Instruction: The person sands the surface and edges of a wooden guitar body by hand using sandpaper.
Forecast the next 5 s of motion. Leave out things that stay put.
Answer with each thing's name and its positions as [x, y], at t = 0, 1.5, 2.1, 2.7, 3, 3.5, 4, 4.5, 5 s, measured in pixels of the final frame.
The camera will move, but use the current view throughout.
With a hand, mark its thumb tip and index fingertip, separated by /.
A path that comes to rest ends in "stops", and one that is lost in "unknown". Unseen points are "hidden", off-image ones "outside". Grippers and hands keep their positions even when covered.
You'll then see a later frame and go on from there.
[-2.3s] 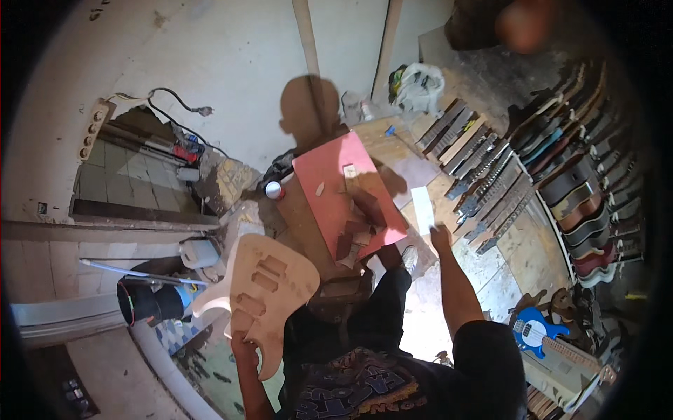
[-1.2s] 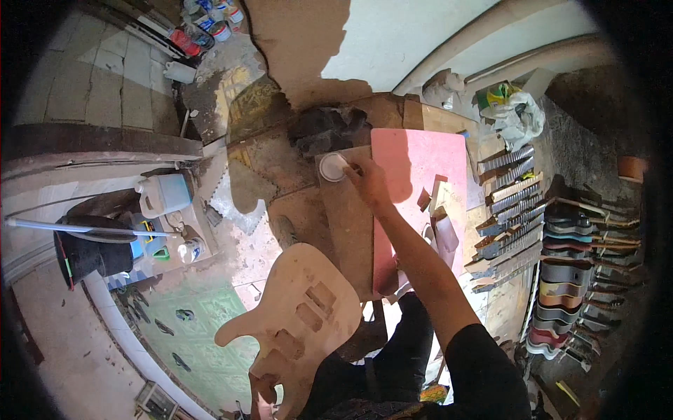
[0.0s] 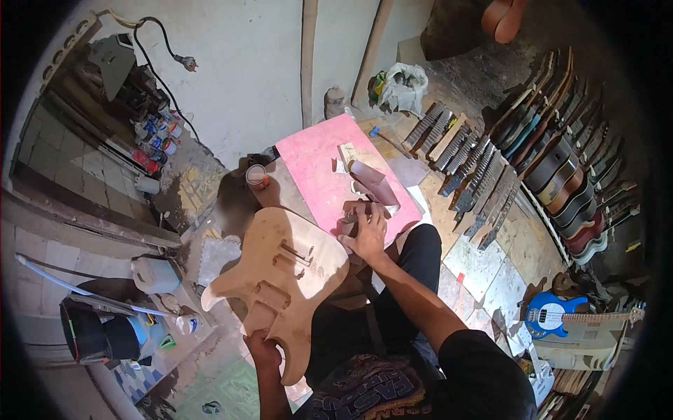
large maroon sandpaper sheet: [373, 183] [360, 219] [363, 223] [454, 203] [372, 196] [381, 198] [464, 193] [365, 187] [426, 184]
left hand: [264, 332]/[258, 319] [252, 331]/[258, 316] [251, 330]/[258, 317] [248, 328]/[256, 314] [251, 328]/[257, 313] [252, 329]/[260, 315] [252, 330]/[262, 319] [255, 332]/[260, 319] [258, 339]/[261, 327]
right hand: [345, 236]/[361, 207] [372, 222]/[370, 216] [373, 227]/[370, 224] [456, 202]/[456, 205] [385, 207]/[379, 189] [390, 202]/[385, 195] [468, 196]/[466, 197] [371, 188]/[370, 173] [423, 183]/[425, 183]

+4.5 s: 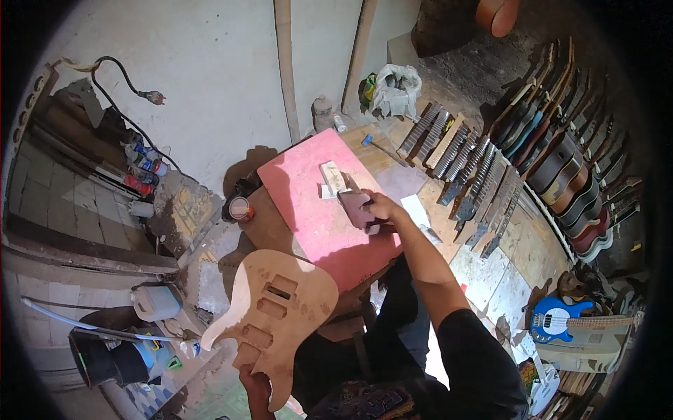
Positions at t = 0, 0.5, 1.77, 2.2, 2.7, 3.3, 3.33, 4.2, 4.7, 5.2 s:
unfinished wooden guitar body: [273, 310] [274, 311] [272, 312] [266, 291] [261, 298] [255, 305] [254, 307] [271, 316] stops
pink foam mat: [331, 208] [331, 208] [331, 208] [331, 208] [323, 222] stops
large maroon sandpaper sheet: [357, 208] [422, 205] [433, 209] [397, 212] [372, 256] [322, 269] [307, 286] [230, 371] [257, 377] [254, 380]
pale rectangular sanding block: [333, 177] [333, 177] [333, 177] [333, 177] [333, 177] [333, 177] [333, 177] [333, 177] [329, 191] [304, 229]
left hand: [252, 366]/[257, 351] [256, 370]/[259, 357] [243, 370]/[246, 354] [237, 361]/[244, 357] [236, 363]/[239, 354] [238, 369]/[241, 351] [240, 368]/[243, 351] [234, 370]/[238, 359] [246, 371]/[239, 366] [251, 377]/[240, 369]
right hand: [364, 209]/[362, 192] [419, 204]/[421, 203] [432, 210]/[429, 209] [399, 198]/[394, 198] [375, 258]/[380, 253] [325, 274]/[318, 260] [310, 292]/[303, 276] [253, 386]/[246, 373] [308, 197]/[321, 182] [293, 216]/[295, 208]

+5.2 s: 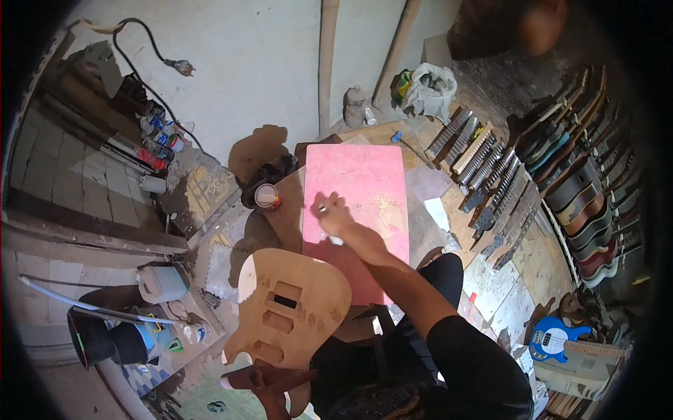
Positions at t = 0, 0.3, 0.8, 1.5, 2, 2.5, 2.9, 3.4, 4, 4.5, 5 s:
unfinished wooden guitar body: [282, 315] [276, 318] [280, 310] [275, 310] [279, 307] [275, 311] [297, 292] [354, 236] [363, 244] stops
pink foam mat: [356, 217] [346, 217] [385, 214] [463, 198] [387, 194] [356, 206] stops
large maroon sandpaper sheet: [263, 378] [259, 382] [261, 374] [259, 371] [261, 370] [260, 370] [260, 351] [314, 281] [295, 269] [199, 306] [211, 339]
pale rectangular sanding block: [331, 228] [309, 239] hidden hidden hidden [368, 273] [384, 276] hidden hidden [312, 215] [302, 215]
left hand: [261, 375]/[249, 365] [256, 380]/[247, 371] [255, 368]/[249, 357] [254, 367]/[251, 357] [254, 365]/[253, 355] [253, 367]/[250, 357] [266, 346]/[255, 333] [310, 270]/[303, 263] [287, 267]/[288, 262] [192, 304]/[192, 297] [201, 340]/[204, 331]
right hand: [317, 212]/[319, 203] [300, 239]/[309, 222] [337, 212]/[340, 203] [486, 165]/[485, 169] [348, 215]/[347, 207] [334, 257]/[327, 252] [359, 261]/[355, 255] [411, 227]/[410, 225] [439, 220]/[449, 219] [316, 200]/[320, 206] [290, 354]/[288, 361]

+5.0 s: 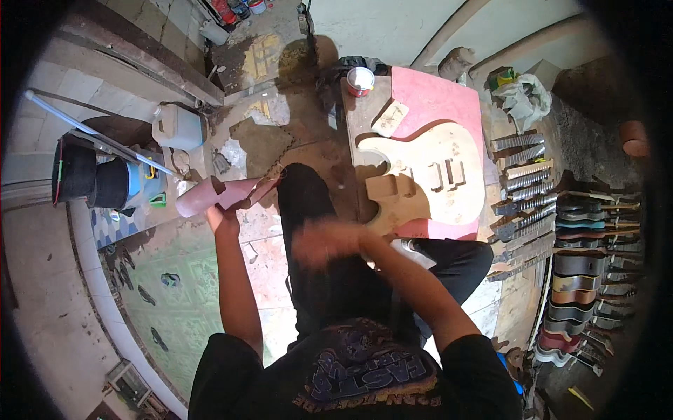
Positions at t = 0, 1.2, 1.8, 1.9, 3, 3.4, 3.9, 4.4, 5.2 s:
large maroon sandpaper sheet: [219, 194] [335, 150] [460, 184] [456, 189] [435, 251] [430, 255] [434, 249] [451, 269] [442, 230]
left hand: [207, 191]/[215, 182] [318, 142]/[335, 134] [421, 182]/[426, 142] [426, 175]/[442, 140] [448, 233]/[455, 228] [432, 233]/[440, 232] [437, 226]/[447, 228] [436, 286]/[449, 270] [434, 262]/[441, 256]
right hand: [310, 246]/[301, 254] [424, 185]/[436, 166] [500, 200]/[493, 191] [492, 204]/[484, 194] [459, 239]/[460, 230] [443, 240]/[447, 234] [456, 223]/[443, 222] [465, 249]/[462, 248] [457, 268]/[457, 260]

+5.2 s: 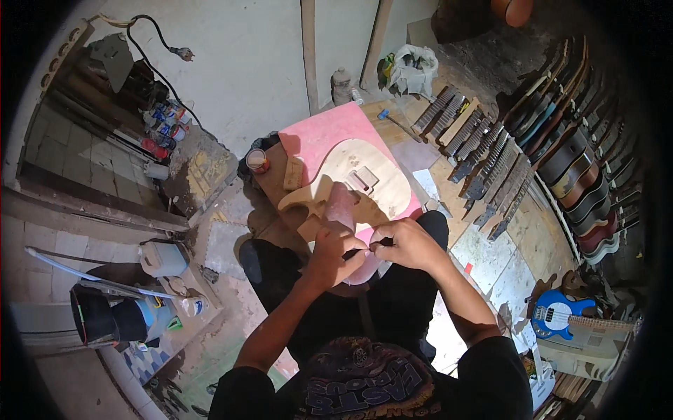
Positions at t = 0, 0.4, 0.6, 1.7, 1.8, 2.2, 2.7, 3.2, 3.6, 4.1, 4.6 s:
large maroon sandpaper sheet: [347, 231] [334, 215] [333, 215] [332, 214] [338, 212] [322, 197] [337, 217] [330, 219] [349, 230] [343, 224] [427, 163]
small maroon sandpaper piece: hidden hidden hidden hidden hidden hidden hidden hidden hidden [391, 201] [496, 246]
left hand: [363, 259]/[364, 250] [359, 259]/[359, 253] [358, 259]/[359, 254] [360, 242]/[360, 241] [358, 238]/[358, 237] [356, 228]/[358, 226] [354, 224]/[350, 227] [331, 228]/[321, 227] [338, 231]/[332, 231] [385, 227]/[369, 235] [405, 154]/[403, 153]
right hand: [380, 251]/[378, 245] [371, 253]/[371, 246] [367, 252]/[367, 247] [357, 224]/[365, 234] [357, 220]/[365, 228] [353, 193]/[360, 199] [423, 166]/[428, 172] [355, 202]/[340, 188] [350, 204]/[348, 206] [406, 179]/[407, 189] [513, 242]/[504, 240]

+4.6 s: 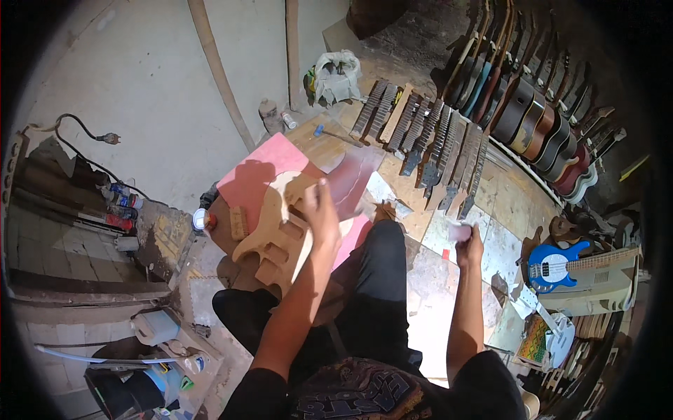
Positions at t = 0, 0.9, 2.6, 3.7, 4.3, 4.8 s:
pale rectangular sanding block: [238, 222] [228, 225] [304, 284] [320, 304] [317, 299] [358, 219]
small maroon sandpaper piece: [460, 232] [242, 296] [296, 264] [314, 286] [314, 285] [370, 204]
left hand: [324, 180]/[324, 179] [237, 305]/[238, 296] [286, 273]/[280, 257] [312, 290]/[309, 275] [310, 296]/[304, 270] [278, 259]/[248, 240]
right hand: [477, 222]/[466, 223] [247, 227]/[246, 222] [314, 242]/[291, 252] [324, 272]/[309, 281] [317, 271]/[303, 285] [359, 205]/[362, 205]

